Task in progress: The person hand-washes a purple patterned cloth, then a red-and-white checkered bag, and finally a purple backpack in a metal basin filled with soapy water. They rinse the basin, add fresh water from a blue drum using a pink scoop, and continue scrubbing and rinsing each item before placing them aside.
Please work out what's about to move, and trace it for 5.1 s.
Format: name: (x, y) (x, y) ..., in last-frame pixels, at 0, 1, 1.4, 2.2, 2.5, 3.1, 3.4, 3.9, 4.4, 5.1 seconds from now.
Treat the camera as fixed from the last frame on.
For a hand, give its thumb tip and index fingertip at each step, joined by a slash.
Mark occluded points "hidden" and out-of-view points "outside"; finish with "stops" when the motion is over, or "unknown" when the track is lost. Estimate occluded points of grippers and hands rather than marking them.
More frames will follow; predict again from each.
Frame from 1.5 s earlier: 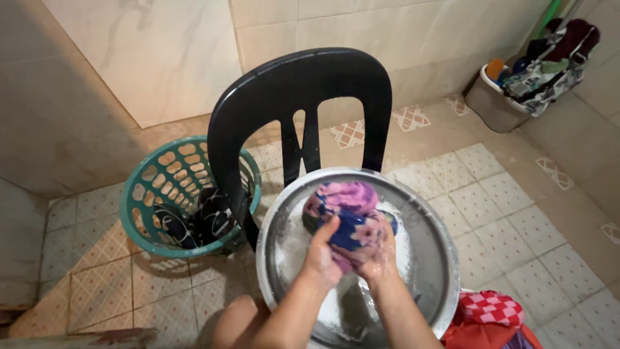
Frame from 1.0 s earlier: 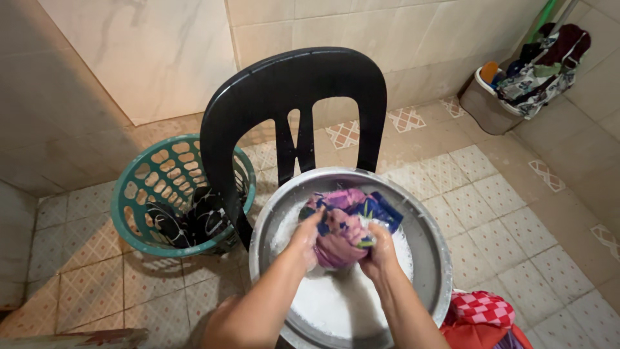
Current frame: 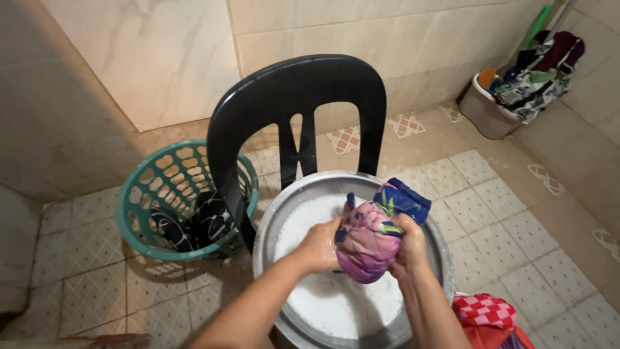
purple and blue floral cloth: (376, 233) (375, 247) (350, 241) (319, 223) (92, 177) (213, 206) stops
left hand: (360, 261)/(354, 218) (349, 254)/(358, 252) (329, 245)/(336, 250) (282, 230)/(295, 235) (64, 197)/(85, 182) (228, 213)/(224, 212) (293, 253)/(293, 240) (306, 285)/(314, 263) (331, 309)/(335, 288) (330, 274)/(333, 277)
right hand: (393, 219)/(377, 214) (360, 213)/(346, 204) (334, 237)/(331, 222) (329, 224)/(327, 209) (366, 228)/(368, 216) (338, 243)/(353, 241) (296, 256)/(293, 241) (356, 294)/(351, 274) (369, 332)/(360, 319) (339, 297)/(327, 304)

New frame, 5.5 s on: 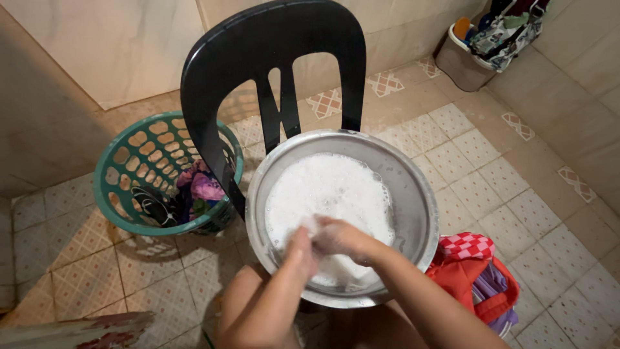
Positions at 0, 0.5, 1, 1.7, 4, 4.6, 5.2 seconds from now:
metal basin: (342, 217) (342, 217) (346, 214) (368, 180) (514, 183) outside outside
small white soap piece: (312, 229) (197, 263) (164, 290) hidden hidden hidden hidden
left hand: (305, 221)/(315, 223) (197, 259)/(193, 254) (270, 210)/(270, 204) (292, 138)/(287, 137) (414, 171)/(410, 160) (525, 286)/(530, 260) (522, 288)/(534, 262)
right hand: (318, 243)/(316, 221) (372, 190)/(373, 172) (420, 211)/(419, 195) (429, 200)/(427, 188) outside outside outside

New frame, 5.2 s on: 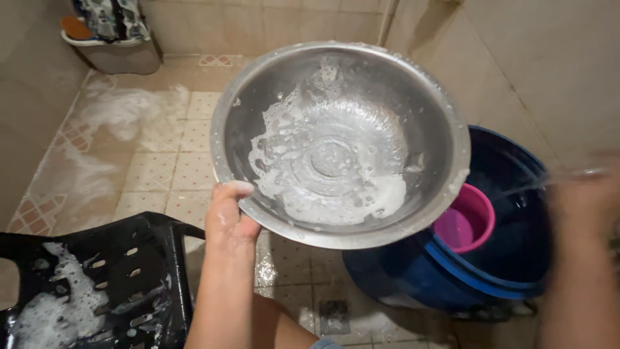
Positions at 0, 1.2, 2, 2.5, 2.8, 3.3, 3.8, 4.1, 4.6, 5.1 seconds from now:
metal basin: (339, 145) (289, 166) (103, 292) (108, 278) stops
pink plastic scoop: (463, 219) (521, 176) (95, 209) (32, 223) (4, 202) (262, 184) (462, 170) (444, 200) (491, 184) (243, 76)
left hand: (248, 189)/(240, 164) (204, 217)/(198, 203) outside (157, 265)/(153, 260) (140, 250)/(139, 252) (145, 225)/(140, 220) (409, 175)/(396, 151) (433, 193)/(421, 150) (315, 176)/(305, 162) (225, 161)/(225, 160)
right hand: (474, 192)/(498, 168) (497, 173)/(494, 167) (171, 150)/(168, 142) (61, 210)/(47, 209) (61, 205)/(53, 206) (398, 107)/(402, 100) (481, 187)/(490, 175) (441, 218)/(442, 201) (522, 197)/(510, 192) (354, 61)/(340, 51)

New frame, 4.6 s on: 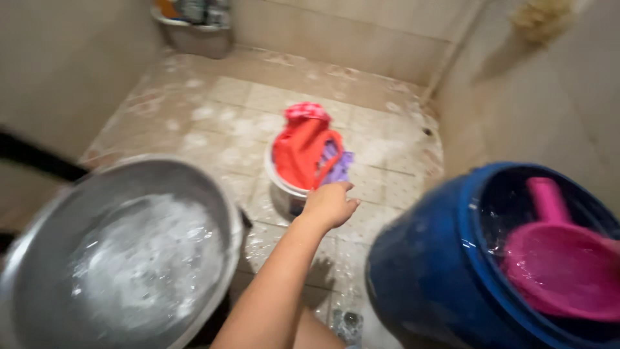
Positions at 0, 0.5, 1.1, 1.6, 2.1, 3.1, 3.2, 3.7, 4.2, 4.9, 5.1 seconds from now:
metal basin: (124, 260) (124, 260) (124, 260) (124, 260) (159, 259) (140, 247) (142, 250) (154, 253) (133, 246) (28, 174) (53, 178)
pink plastic scoop: (564, 269) (408, 112) (85, 182) hidden hidden hidden hidden hidden hidden hidden hidden
left hand: (357, 203)/(350, 186) (273, 168)/(273, 167) (185, 224)/(187, 222) (117, 254)/(91, 241) (62, 308)/(24, 288) (72, 316)/(29, 303) (68, 316)/(29, 303) (71, 308)/(64, 312) (12, 278)/outside (93, 245)/(74, 253) (84, 254)/(62, 264)
right hand: (580, 276)/(566, 266) (428, 100)/(414, 87) (178, 167)/(121, 158) (384, 109)/(391, 99) (176, 315)/(158, 303) (117, 221)/(121, 190) (102, 249)/(112, 224) (244, 230)/(239, 209) (247, 219)/(243, 202) (230, 193)/(235, 175) (229, 188)/(238, 171)

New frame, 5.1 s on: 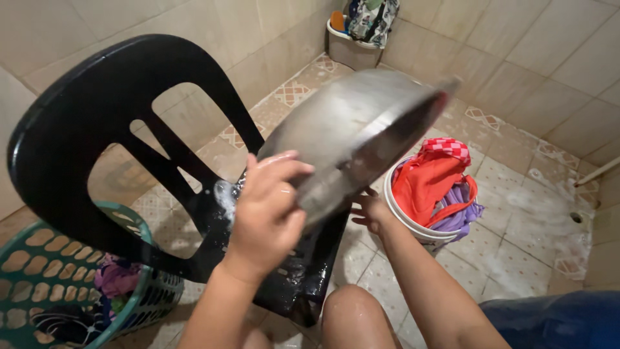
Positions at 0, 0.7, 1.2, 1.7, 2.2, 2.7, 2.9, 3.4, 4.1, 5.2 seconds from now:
metal basin: (354, 143) (270, 222) (318, 227) (315, 219) (330, 193) (358, 184) (353, 183) (341, 189) (383, 198) (383, 198)
white bucket with red and purple bags: (431, 196) (431, 196) (431, 196) (431, 196) (445, 215) (490, 255) (485, 247) (495, 248) stops
black plastic chair: (192, 189) (163, 176) (216, 163) (274, 136) (293, 125) (293, 125) (293, 125) (259, 137) (284, 161) (284, 161)
left hand: (291, 205)/(283, 205) (200, 268)/(179, 263) (251, 278)/(228, 268) (297, 244)/(267, 233) (405, 236)/(402, 197) (408, 250)/(421, 212) (394, 252)/(412, 219) (391, 269)/(396, 236) (564, 325)/(553, 272) (588, 286)/(589, 278)
right hand: (351, 197)/(362, 185) (356, 199)/(339, 204) (353, 227)/(351, 228) (400, 252)/(413, 239) (428, 269)/(429, 270) (458, 313)/(467, 316) (446, 288)/(455, 290) (381, 222)/(381, 226) outside outside

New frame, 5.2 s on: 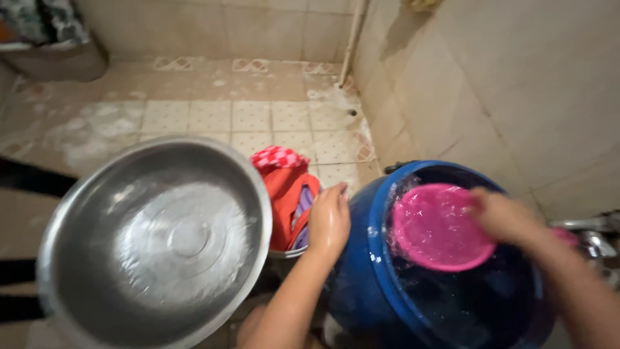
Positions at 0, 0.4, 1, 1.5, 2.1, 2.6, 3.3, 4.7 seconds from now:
pink plastic scoop: (444, 227) (361, 169) (191, 125) (468, 241) (440, 232) (310, 174) (436, 160) (310, 176)
left hand: (346, 196)/(345, 188) (316, 193)/(317, 196) (246, 195)/(241, 192) (392, 215)/(365, 187) (375, 209)/(369, 200) (327, 182)/(323, 186) (283, 192)/(273, 185) (279, 180)/(278, 182)
right hand: (467, 209)/(471, 199) (420, 131)/(431, 113) (282, 145)/(285, 126) (500, 232)/(512, 222) (476, 230)/(472, 220) (398, 161)/(418, 134) (471, 175)/(496, 157) (396, 173)/(408, 138)

